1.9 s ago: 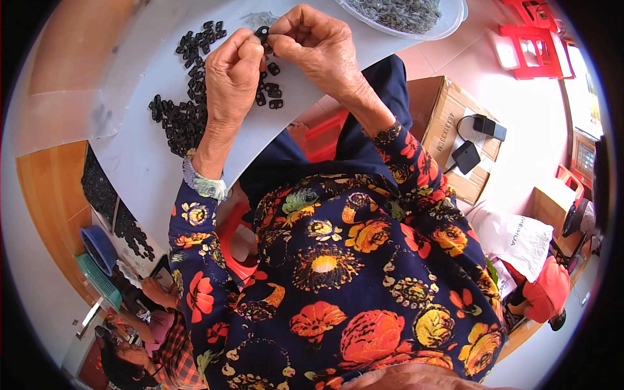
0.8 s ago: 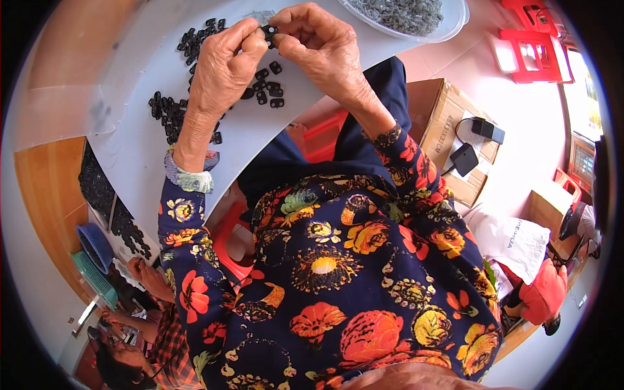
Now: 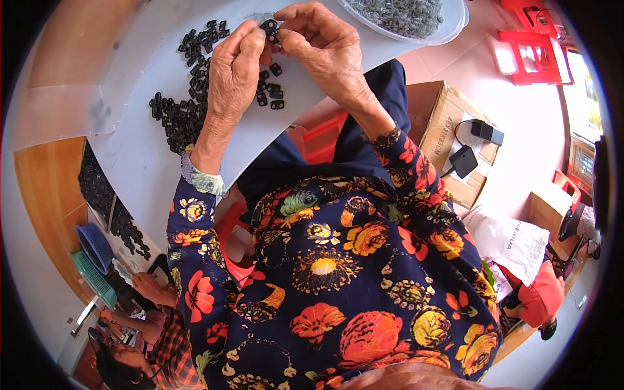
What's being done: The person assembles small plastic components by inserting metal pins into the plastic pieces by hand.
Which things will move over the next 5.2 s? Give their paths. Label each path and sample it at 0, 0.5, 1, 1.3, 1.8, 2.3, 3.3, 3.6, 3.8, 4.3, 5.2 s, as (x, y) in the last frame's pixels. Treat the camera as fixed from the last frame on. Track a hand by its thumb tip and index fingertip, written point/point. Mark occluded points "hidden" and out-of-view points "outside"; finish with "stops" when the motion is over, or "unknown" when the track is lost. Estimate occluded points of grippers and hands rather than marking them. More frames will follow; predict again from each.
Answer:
black plastic buckle piece: (270, 30) (264, 49) (269, 50) (271, 50) (274, 51) (277, 52) (272, 46) (273, 45) (273, 43) (266, 37) (269, 44)
left hand: (259, 30)/(267, 42) (249, 46)/(248, 63) (261, 46)/(265, 56) (258, 42)/(268, 52) (263, 44)/(270, 61) (265, 46)/(274, 66) (263, 47)/(259, 61) (263, 44)/(266, 64) (258, 45)/(267, 59) (262, 45)/(263, 33) (260, 44)/(269, 40)
right hand: (286, 35)/(280, 18) (266, 67)/(257, 39) (269, 67)/(260, 39) (272, 64)/(264, 39) (276, 63)/(271, 42) (276, 61)/(276, 48) (274, 59)/(268, 39) (274, 58)/(270, 42) (276, 56)/(271, 41) (286, 35)/(277, 36) (284, 45)/(274, 37)

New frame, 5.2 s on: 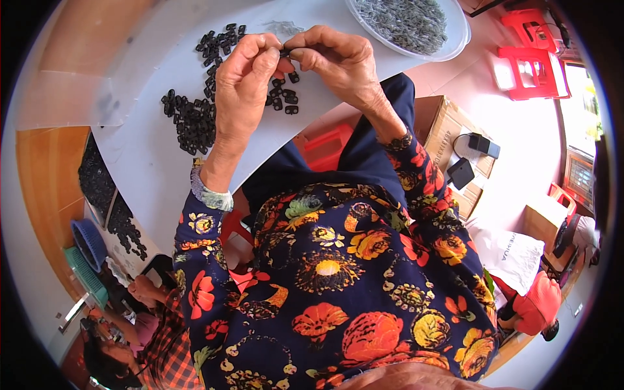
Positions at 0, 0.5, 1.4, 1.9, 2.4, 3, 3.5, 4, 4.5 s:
black plastic buckle piece: (284, 51) (279, 54) (277, 56) (277, 57) (248, 33) hidden hidden hidden hidden
left hand: (276, 50)/(284, 47) (275, 57)/(274, 46) (262, 52)/(276, 53) (265, 54)/(276, 56) (236, 33)/(247, 37) (182, 53)/(186, 49) (196, 45)/(198, 37) (200, 53)/(200, 48) (202, 47)/(211, 45)

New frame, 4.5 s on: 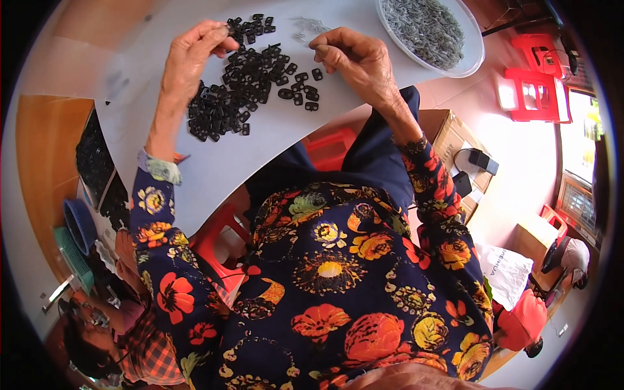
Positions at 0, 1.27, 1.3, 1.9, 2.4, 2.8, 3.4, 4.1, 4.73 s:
small black plastic ring insert: (229, 31) (295, 63) (295, 62) (304, 58) stops
left hand: (221, 30)/(230, 30) (289, 64)/(296, 68) (290, 64)/(297, 68) (300, 60)/(310, 63) (304, 59)/(310, 64) (306, 62)/(309, 68) (307, 63)/(310, 70) (304, 61)/(308, 64) (302, 61)/(307, 64)
right hand: (323, 50)/(314, 48) (307, 7)/(317, 10) (305, 6)/(315, 9) (323, 49)/(317, 44) (318, 47)/(312, 35) (317, 51)/(312, 36) (315, 49)/(310, 47) (311, 47)/(309, 53) (312, 45)/(309, 48)

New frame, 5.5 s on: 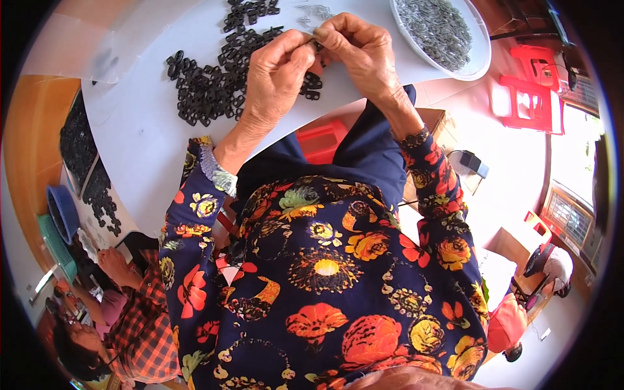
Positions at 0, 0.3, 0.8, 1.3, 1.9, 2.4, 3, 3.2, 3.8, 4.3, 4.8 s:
small black plastic ring insert: (316, 44) (318, 36) (336, 45) (339, 48) (331, 46) (322, 42) (321, 41) (322, 39) hidden hidden hidden
black plastic buckle piece: hidden hidden hidden (189, 48) (273, 24) (316, 27) (320, 27) (325, 31) (328, 29) (329, 31) (330, 36)
left hand: (313, 48)/(318, 50) (313, 41)/(320, 45) (247, 30)/(252, 27) (186, 54)/(182, 47) (263, 18)/(276, 20) (308, 16)/(316, 24) (315, 18)/(318, 26) (322, 21)/(321, 28) (326, 23)/(319, 39) stops
right hand: (320, 32)/(317, 38) (324, 33)/(323, 37) (340, 43)/(336, 43) (342, 47)/(337, 44) (335, 43)/(329, 38) (328, 42)/(325, 34) (329, 41)/(330, 24) (330, 40)/(330, 21) (333, 41)/(333, 20) (333, 41)/(331, 22) (322, 49)/(328, 30)

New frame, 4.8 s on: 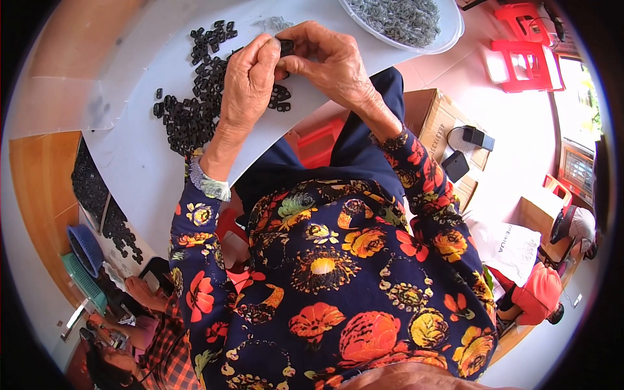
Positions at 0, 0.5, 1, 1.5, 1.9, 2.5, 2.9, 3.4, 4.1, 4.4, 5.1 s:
small black plastic ring insert: hidden hidden hidden hidden hidden hidden hidden (183, 62) (277, 46) (268, 42) (272, 54)
left hand: (277, 38)/(277, 55) (276, 44)/(276, 60) (283, 46)/(284, 64) (282, 42)/(276, 63) (277, 51)/(274, 57) outside (162, 85)/(154, 90) (180, 58)/(183, 62) (272, 52)/(276, 57) (265, 51)/(269, 60) (262, 52)/(274, 56)
right hand: (282, 61)/(284, 41) (287, 62)/(288, 45) (290, 63)/(296, 48) (288, 59)/(284, 40) (292, 55)/(281, 39) (296, 54)/(284, 40) (303, 55)/(292, 43) (296, 57)/(287, 47) (279, 30)/(273, 31) (278, 47)/(274, 43) (287, 58)/(283, 48)

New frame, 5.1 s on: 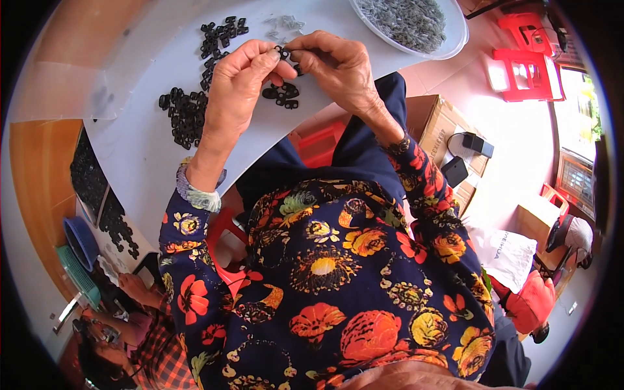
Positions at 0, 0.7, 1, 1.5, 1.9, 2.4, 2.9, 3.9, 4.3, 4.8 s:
small black plastic ring insert: (283, 53) (270, 68) (278, 72) (280, 74) (278, 71) (289, 60) (291, 59) (288, 62) (291, 57) (286, 54)
left hand: (273, 51)/(285, 55) (270, 75)/(274, 73) (274, 76)/(277, 73) (277, 77)/(279, 78) (271, 74)/(276, 71) (284, 60)/(290, 62) (286, 62)/(294, 61) (289, 65)/(295, 60) (288, 64)/(294, 61) (282, 58)/(288, 55)
right hand: (298, 57)/(294, 47) (295, 28)/(289, 24) (287, 17)/(280, 14) (280, 24)/(291, 26) (292, 26)/(281, 16) (300, 45)/(295, 41) (300, 48)/(294, 32) (290, 49)/(296, 51) (294, 47)/(293, 47) (293, 40)/(290, 45)

